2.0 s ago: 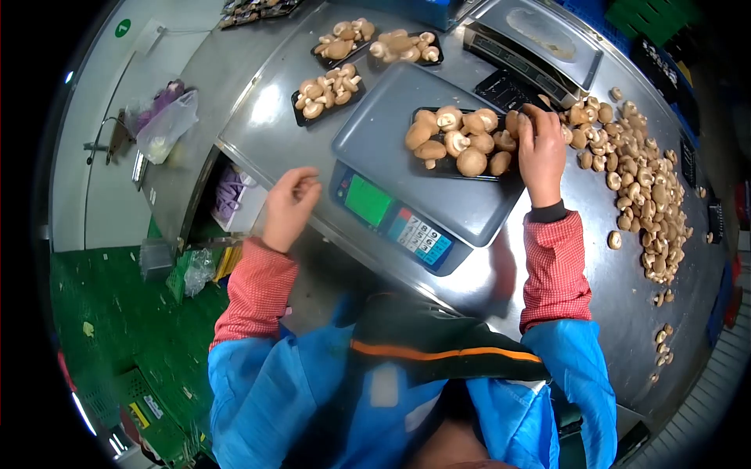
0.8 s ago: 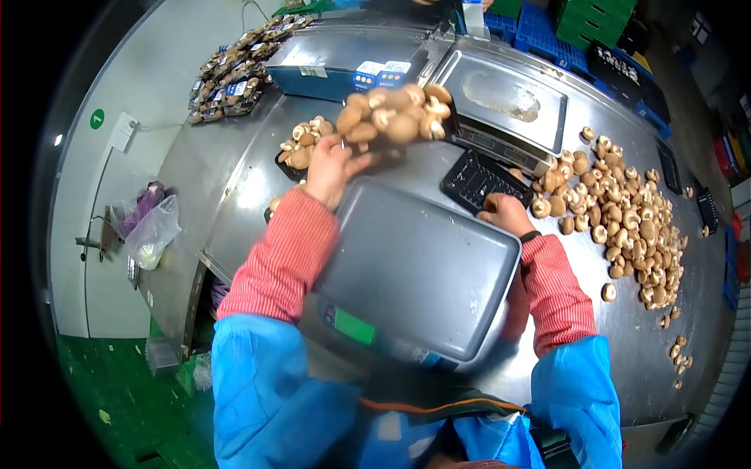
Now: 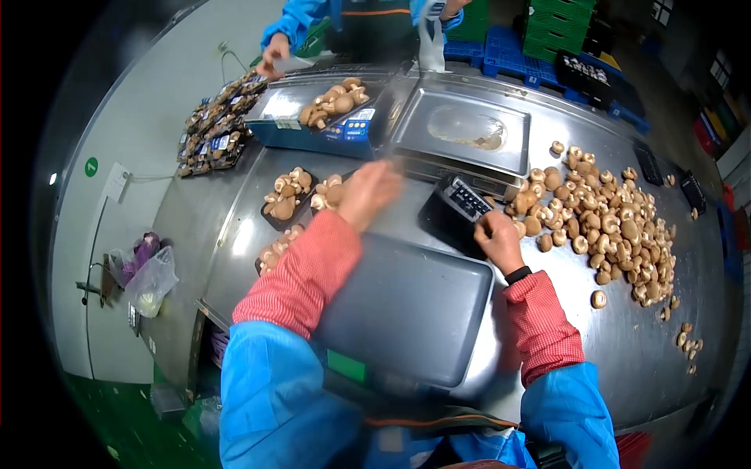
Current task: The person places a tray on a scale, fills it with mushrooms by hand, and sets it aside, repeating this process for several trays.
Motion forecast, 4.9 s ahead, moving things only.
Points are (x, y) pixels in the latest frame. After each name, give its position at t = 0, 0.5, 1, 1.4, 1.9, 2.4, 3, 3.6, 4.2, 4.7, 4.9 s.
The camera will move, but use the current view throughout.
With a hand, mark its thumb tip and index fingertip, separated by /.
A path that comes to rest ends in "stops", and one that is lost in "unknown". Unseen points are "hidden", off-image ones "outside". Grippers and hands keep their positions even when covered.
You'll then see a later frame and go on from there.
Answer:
black plastic tray: (465, 204) (549, 321) (619, 349) (615, 309) (611, 301) (615, 335) (605, 355) (492, 325) (426, 310) stops
small brown mushroom: hidden hidden hidden hidden hidden hidden hidden hidden (462, 268) (501, 329) (491, 324)
left hand: (381, 162)/(389, 164) (539, 302)/(538, 278) (584, 278)/(565, 231) (587, 258)/(584, 206) (594, 297)/(605, 248) (623, 348)/(642, 302) (607, 342)/(602, 316) (488, 288)/(490, 273) (419, 290)/(427, 270) (334, 275)/(338, 261) (368, 321)/(345, 275)
right hand: (478, 226)/(483, 224) (556, 330)/(594, 305) (632, 346)/(636, 341) (629, 304)/(636, 298) (624, 292)/(630, 282) (633, 326)/(626, 321) (623, 358)/(615, 346) (518, 339)/(501, 331) (461, 287)/(474, 261) (515, 324)/(523, 307) (496, 298)/(506, 277)

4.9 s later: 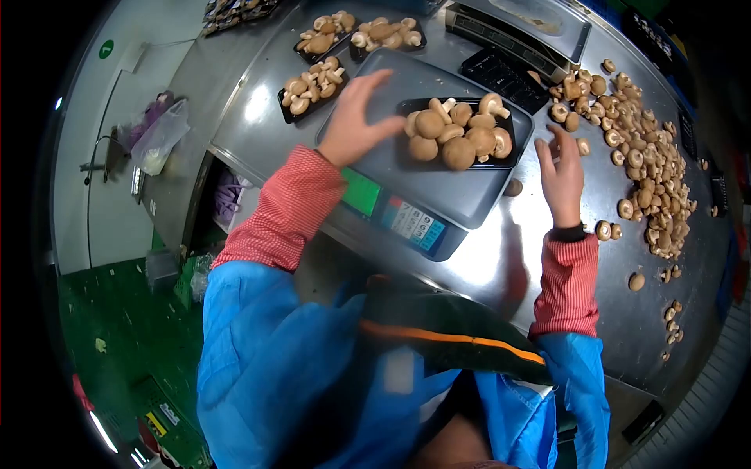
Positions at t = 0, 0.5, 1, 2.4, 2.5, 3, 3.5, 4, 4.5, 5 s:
black plastic tray: (458, 134) (461, 130) (450, 137) (493, 2) stops
black plastic tray: (505, 80) (505, 80) (505, 80) (511, 73) (522, 65) (556, 161) (611, 277) (644, 277) (642, 245) (625, 258)
left hand: (402, 124)/(389, 74) (452, 165)/(469, 105) (385, 148)/(380, 129) (464, 9)/(453, 0) (466, 5)/(456, 4) (551, 118)/(549, 115) (606, 222)/(611, 198) (645, 212)/(648, 167) (648, 247)/(659, 205) (633, 294)/(656, 278)
right hand: (537, 143)/(548, 129) (496, 118)/(504, 111) (499, 116)/(504, 114) (512, 92)/(516, 93) (529, 88)/(532, 85) (535, 195)/(549, 194) (627, 286)/(627, 280) (657, 281)/(660, 279) (656, 248)/(656, 244) (642, 276)/(636, 263)

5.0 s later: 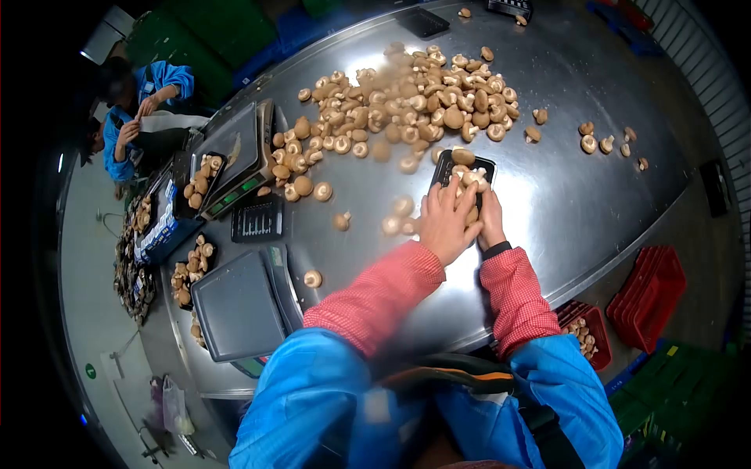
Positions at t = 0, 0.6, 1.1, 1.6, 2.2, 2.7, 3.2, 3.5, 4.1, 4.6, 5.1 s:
black plastic tray: (460, 193) (371, 247) (247, 297) (236, 302) (236, 302) (232, 306) (229, 310) (227, 310) (232, 305) (235, 302) (184, 286)
brown mushroom: hidden (371, 197) (242, 265) (227, 271) (231, 266) (232, 279) (225, 287) hidden hidden hidden hidden
large brown mushroom: hidden hidden hidden (258, 328) (258, 328) (258, 328) (262, 341) (217, 301) (236, 301) (239, 301) (190, 290)
left hand: (475, 223)/(471, 184) (332, 227)/(343, 221) (221, 279)/(229, 278) (188, 306)/(193, 297) (223, 332)/(217, 323) (214, 324)/(212, 318) (221, 331)/(206, 322) (227, 329)/(209, 316) (233, 341)/(223, 333) (225, 336)/(220, 325) (188, 323)/(184, 315)
right hand: (487, 184)/(473, 182) (401, 238)/(389, 228) (260, 315)/(268, 321) (256, 291)/(259, 284) (233, 260)/(235, 254) (235, 277)/(232, 264) (255, 349)/(246, 339) (216, 317)/(207, 311) (237, 282)/(234, 272) (228, 260)/(229, 251) (255, 244)/(258, 235)

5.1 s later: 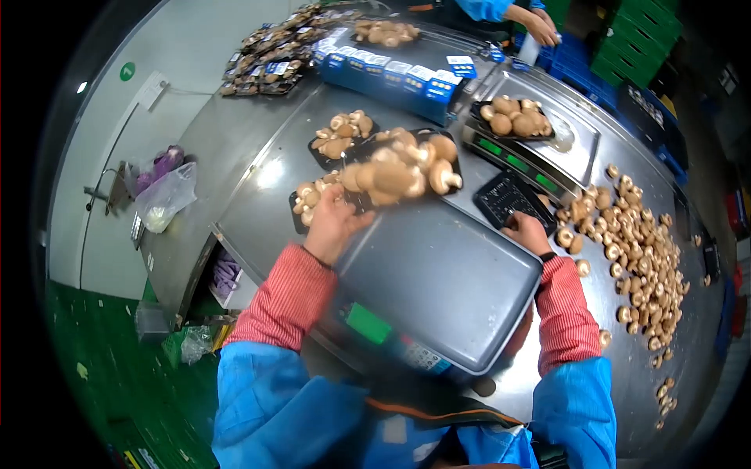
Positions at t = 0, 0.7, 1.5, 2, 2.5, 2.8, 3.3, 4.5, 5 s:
black plastic tray: (399, 168) (277, 151) (264, 163) (264, 160) (272, 158) (267, 167) stops
black plastic tray: (514, 205) (514, 205) (514, 205) (514, 205) (514, 205) (514, 205) (514, 205) (516, 208) (563, 284)
large brown mushroom: (393, 177) (286, 169) (286, 169) (262, 162) hidden hidden hidden hidden hidden
left hand: (351, 206)/(350, 188) (269, 178)/(260, 176) (267, 182)/(251, 178) (271, 166)/(258, 158) (273, 166)/(253, 152) (325, 160)/(324, 145) (418, 213)/(423, 199) (452, 261)/(458, 249) (557, 283)/(561, 265)
right hand: (503, 231)/(510, 226) (505, 230)/(509, 226) (506, 229)/(511, 224) (506, 230)/(510, 226) (507, 228)/(508, 226) (508, 229)/(508, 228) (507, 233)/(510, 231) (507, 229)/(508, 227) (541, 331)/(558, 324)

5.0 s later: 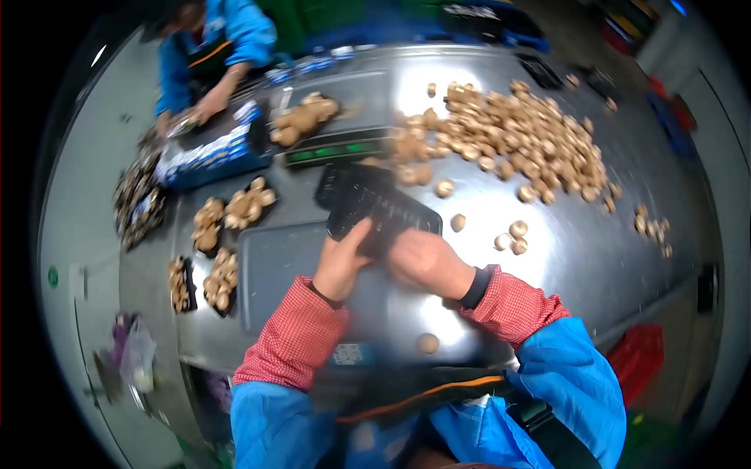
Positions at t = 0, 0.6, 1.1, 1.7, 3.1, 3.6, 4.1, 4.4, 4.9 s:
black plastic tray: (385, 222) (603, 239) (573, 202) (561, 226) (318, 273) (312, 277) stops
small brown mushroom: hidden hidden hidden hidden hidden (244, 272) (251, 278) (269, 280) (269, 273)
brown mushroom: hidden hidden hidden hidden (349, 274) (346, 275) (344, 275) (336, 267) (304, 264)
left hand: (367, 227)/(370, 209) (521, 202)/(495, 167) (543, 209)/(541, 155) (564, 245)/(566, 196) (296, 254)/(293, 240) (222, 262)/(238, 251) (236, 269)/(244, 258) (258, 269)/(259, 257) (276, 269)/(268, 257)
right hand: (393, 273)/(399, 258) (621, 236)/(624, 231) (586, 192)/(588, 181) (579, 223)/(568, 220) (360, 305)/(357, 308) (384, 281)/(381, 280) (338, 267)/(355, 250) (347, 260)/(345, 248) (312, 271)/(315, 259)

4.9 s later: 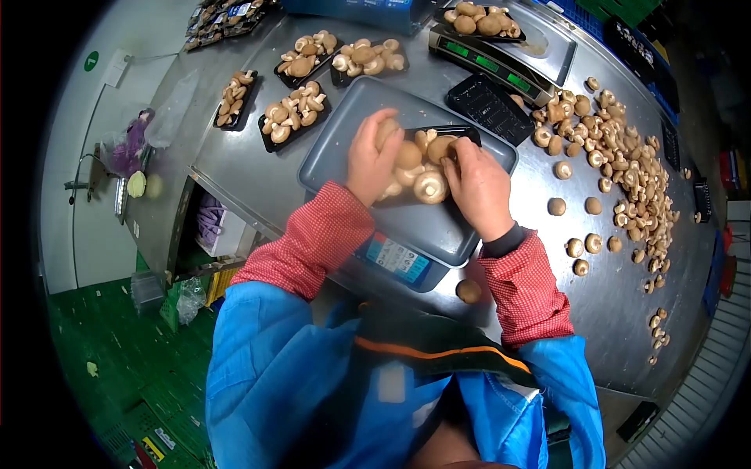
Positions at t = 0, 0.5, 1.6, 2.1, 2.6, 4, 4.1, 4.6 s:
black plastic tray: (425, 165) (430, 171) (427, 158) (423, 153) (422, 110) outside stops
black plastic tray: (488, 110) (488, 110) (488, 110) (488, 110) (491, 105) (520, 87) (534, 113) (572, 278)
small brown mushroom: (386, 132) (382, 148) (383, 133) (386, 119) (382, 74) hidden hidden hidden
brown mushroom: (442, 149) (449, 153) (450, 143) (455, 146) (461, 111) hidden hidden hidden
large brown mushroom: (431, 188) (447, 215) (547, 218) hidden hidden hidden hidden hidden
left hand: (398, 133)/(393, 116) (453, 210)/(462, 172) (371, 187)/(365, 177) (365, 177)/(364, 164) (360, 137)/(362, 117) (458, 56)/(476, 74) (496, 73)/(508, 83) (578, 254)/(584, 227)
right hand: (445, 161)/(457, 151) (448, 237)/(463, 189) (441, 195)/(444, 165) (516, 133)/(518, 124) (483, 132)/(488, 130) (536, 120)/(544, 120) (538, 160)/(546, 158) (595, 278)/(599, 268)

